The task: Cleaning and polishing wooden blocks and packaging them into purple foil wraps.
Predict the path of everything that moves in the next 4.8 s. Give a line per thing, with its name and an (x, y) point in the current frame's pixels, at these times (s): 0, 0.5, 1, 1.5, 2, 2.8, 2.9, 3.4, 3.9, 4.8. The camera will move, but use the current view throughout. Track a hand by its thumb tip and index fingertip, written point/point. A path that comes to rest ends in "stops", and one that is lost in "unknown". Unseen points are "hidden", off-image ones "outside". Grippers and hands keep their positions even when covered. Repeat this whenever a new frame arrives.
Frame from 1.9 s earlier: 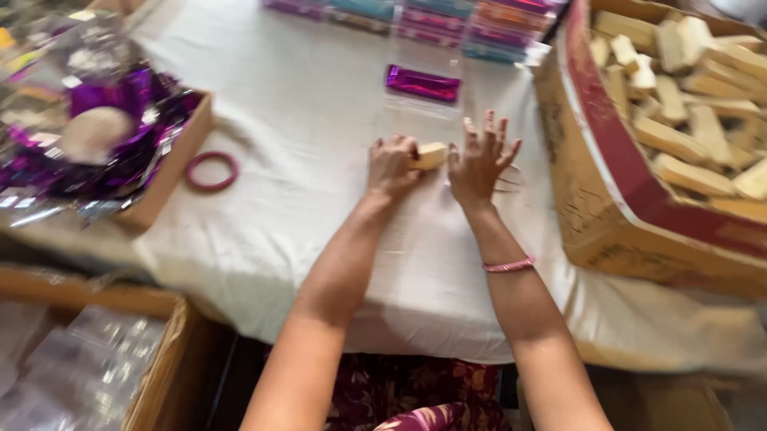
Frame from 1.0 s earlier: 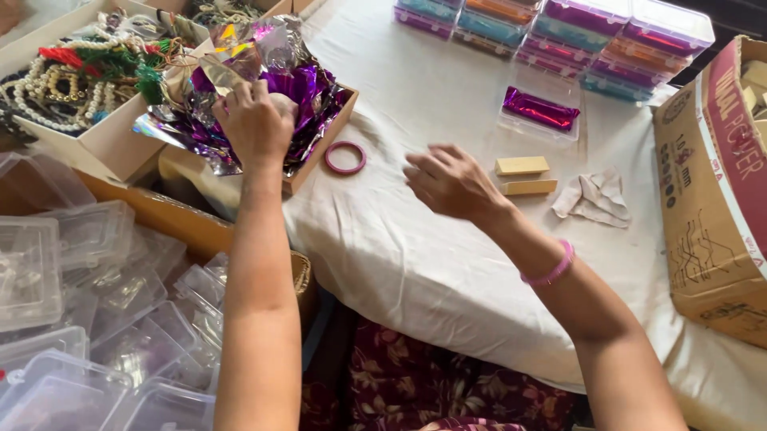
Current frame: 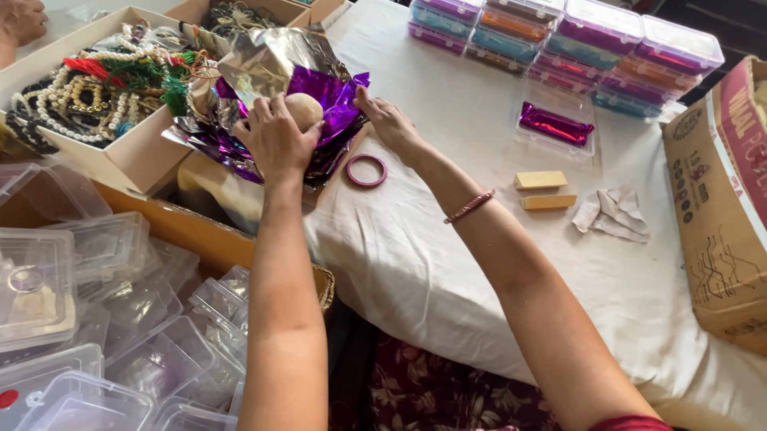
pair of wooden blocks: (544, 190) (544, 190) (544, 190) (544, 190) (529, 200) (537, 203) (539, 204) (584, 178) (526, 207) (517, 215)
purple foil sheet: (330, 93) (479, 119) (536, 172) (482, 167) (472, 181) (475, 167) (476, 169) (501, 190) (511, 182) (516, 177)
round beige stone: (300, 111) (285, 113) (258, 137) stops
left hand: (322, 125)/(278, 96) (308, 114)/(274, 94) (514, 228)/(564, 161) (474, 174)/(468, 146) (454, 174)/(455, 156) (459, 177)/(458, 166) (464, 184)/(462, 175) (524, 232)/(499, 195) (477, 197)/(457, 152) (476, 215)/(495, 193)
right hand: (361, 89)/(355, 104) (524, 144)/(505, 142) (554, 189)/(560, 170) (524, 211)/(558, 175) (533, 204)/(532, 191) (524, 213)/(538, 188) (526, 215)/(536, 190) (556, 185)/(586, 167) (513, 220)/(520, 190) (513, 234)/(525, 196)

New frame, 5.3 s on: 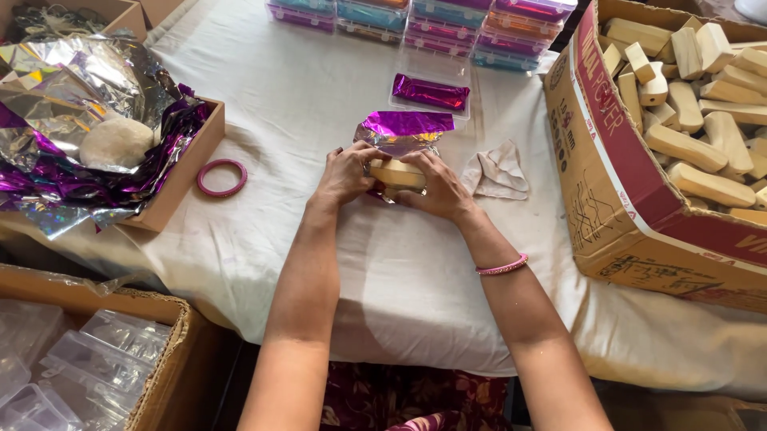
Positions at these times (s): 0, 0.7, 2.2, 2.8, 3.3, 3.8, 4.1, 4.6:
pair of wooden blocks: (398, 174) (401, 167) (408, 162) (409, 165) hidden hidden hidden hidden
purple foil sheet: (404, 144) (405, 144) (406, 148) (406, 149) (401, 147) (398, 153) (392, 156) (408, 158)
left hand: (371, 181)/(387, 158) (396, 184)/(388, 160) (399, 168)/(395, 158) (410, 168)/(395, 159) (403, 163)/(391, 160) (392, 159)/(380, 155) (336, 128)/(324, 118) (397, 186)/(401, 170)
right hand: (398, 197)/(403, 157) (418, 178)/(423, 176) (417, 172)/(424, 169) (419, 169)/(426, 165) (407, 166)/(412, 153) (403, 190)/(409, 167) (402, 191)/(405, 164) (412, 187)/(413, 167)

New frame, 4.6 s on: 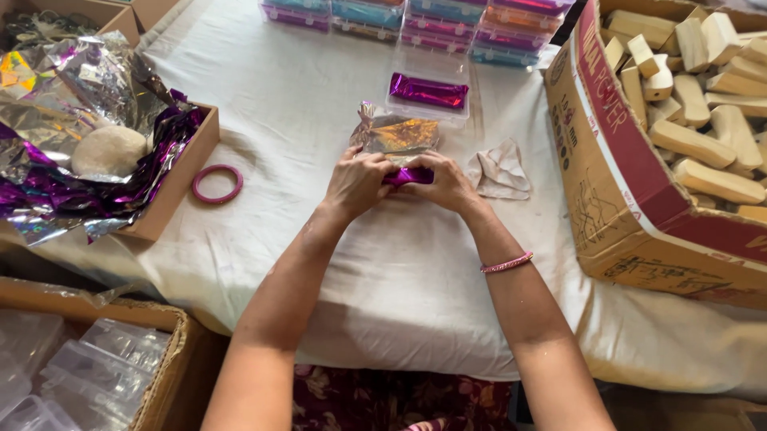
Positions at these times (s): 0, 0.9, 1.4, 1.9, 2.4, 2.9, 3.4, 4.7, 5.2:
purple foil sheet: (401, 158) (398, 164) (396, 163) (397, 164) (401, 166) (406, 167) (402, 174) (415, 175) (420, 178)
left hand: (392, 186)/(395, 170) (392, 180)/(390, 161) (397, 176)/(392, 166) (394, 169)/(389, 160) (392, 166)/(389, 164) (399, 168)/(398, 166) (386, 158)/(386, 163) (405, 166)/(400, 161) (409, 168)/(404, 163)
right hand: (406, 188)/(407, 167) (411, 174)/(411, 156) (410, 187)/(404, 167) (408, 184)/(401, 166) (408, 177)/(405, 170) (410, 188)/(409, 170) (413, 199)/(412, 177) (418, 171)/(424, 168) (413, 159)/(420, 159)

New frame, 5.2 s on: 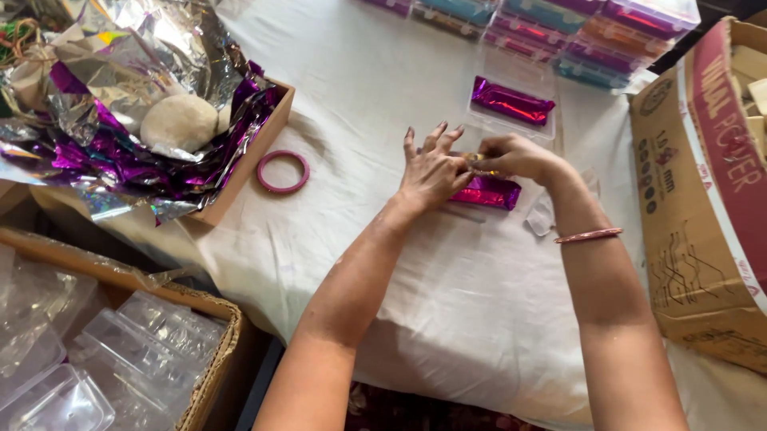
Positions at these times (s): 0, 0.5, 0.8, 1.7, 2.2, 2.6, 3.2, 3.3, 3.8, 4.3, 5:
purple foil sheet: (479, 188) (482, 186) (477, 188) (472, 182) (477, 183) (478, 181) (486, 179) (491, 181) (493, 177) (510, 104) (503, 111)
left hand: (471, 176)/(466, 169) (469, 173)/(468, 164) (465, 179)/(461, 155) (448, 167)/(451, 167) (454, 182)/(459, 167) (396, 129)/(396, 124) (443, 147)/(433, 116) (464, 194)/(472, 146) (475, 167)/(472, 164) (481, 172)/(499, 158) (482, 175)/(486, 170)
right hand: (476, 166)/(481, 167) (485, 174)/(488, 171) (484, 176)/(490, 172) (470, 196)/(475, 169) (475, 193)/(476, 169) (478, 193)/(480, 169) (489, 186)/(487, 166) (483, 189)/(482, 168) (493, 184)/(494, 164) (536, 135)/(544, 112) (520, 124)/(509, 111)

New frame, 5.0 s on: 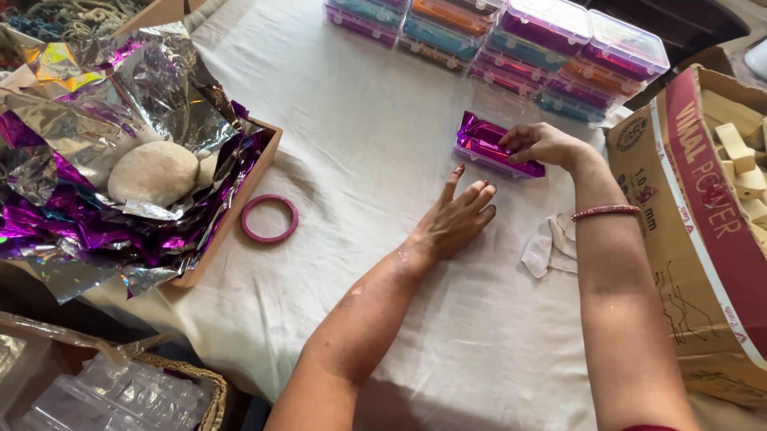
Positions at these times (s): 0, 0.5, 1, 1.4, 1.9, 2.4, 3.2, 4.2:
purple foil sheet: (501, 153) (502, 154) (499, 149) (495, 153) (495, 149) (502, 146) (413, 10) hidden
clear plastic box with lid: (499, 148) (499, 148) (499, 145) (497, 149) (499, 145) (506, 142) outside outside
left hand: (480, 216)/(484, 211) (479, 216)/(481, 213) (479, 213)/(479, 210) (479, 213)/(477, 210) (481, 211)/(476, 211) (488, 221)/(481, 214) (489, 232)/(486, 218) (476, 171)/(482, 181)
right hand: (511, 161)/(500, 147) (508, 157)/(501, 146) (541, 111)/(541, 121) (544, 142)/(547, 122) (515, 200)/(523, 174) (497, 185)/(514, 159) (427, 49)/(439, 25) outside

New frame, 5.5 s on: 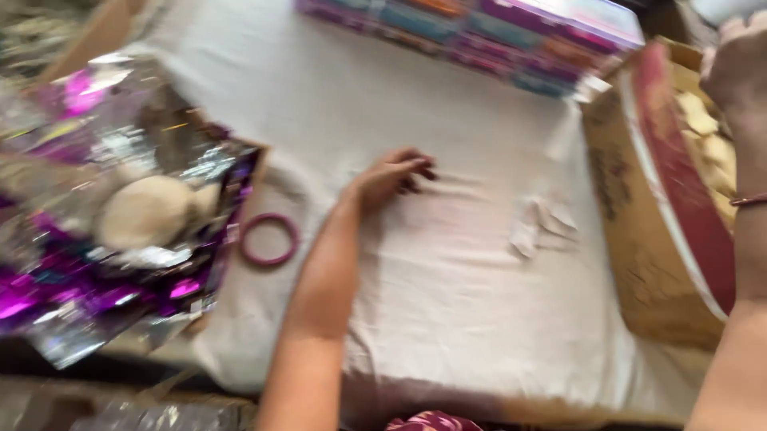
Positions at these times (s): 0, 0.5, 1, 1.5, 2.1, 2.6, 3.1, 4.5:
small white cloth: (543, 226) (543, 226) (543, 226) (543, 226) (543, 226) (543, 226) (543, 226) (415, 191)
pair of wooden blocks: hidden hidden hidden hidden (640, 99) (679, 71) (429, 158) (402, 148)
left hand: (425, 161)/(432, 164) (385, 150)/(385, 155) (389, 147)/(387, 155) (390, 152)/(389, 157) (398, 154)/(395, 161) (399, 156)/(397, 159) (426, 150)/(408, 136) (358, 144)/(403, 151)
right hand: (719, 59)/(735, 58) (688, 121)/(705, 99) (701, 117)/(700, 118) (611, 110)/(615, 86) (647, 103)/(657, 87) (672, 96)/(680, 63) (438, 157)/(450, 135) (404, 221)/(396, 195)

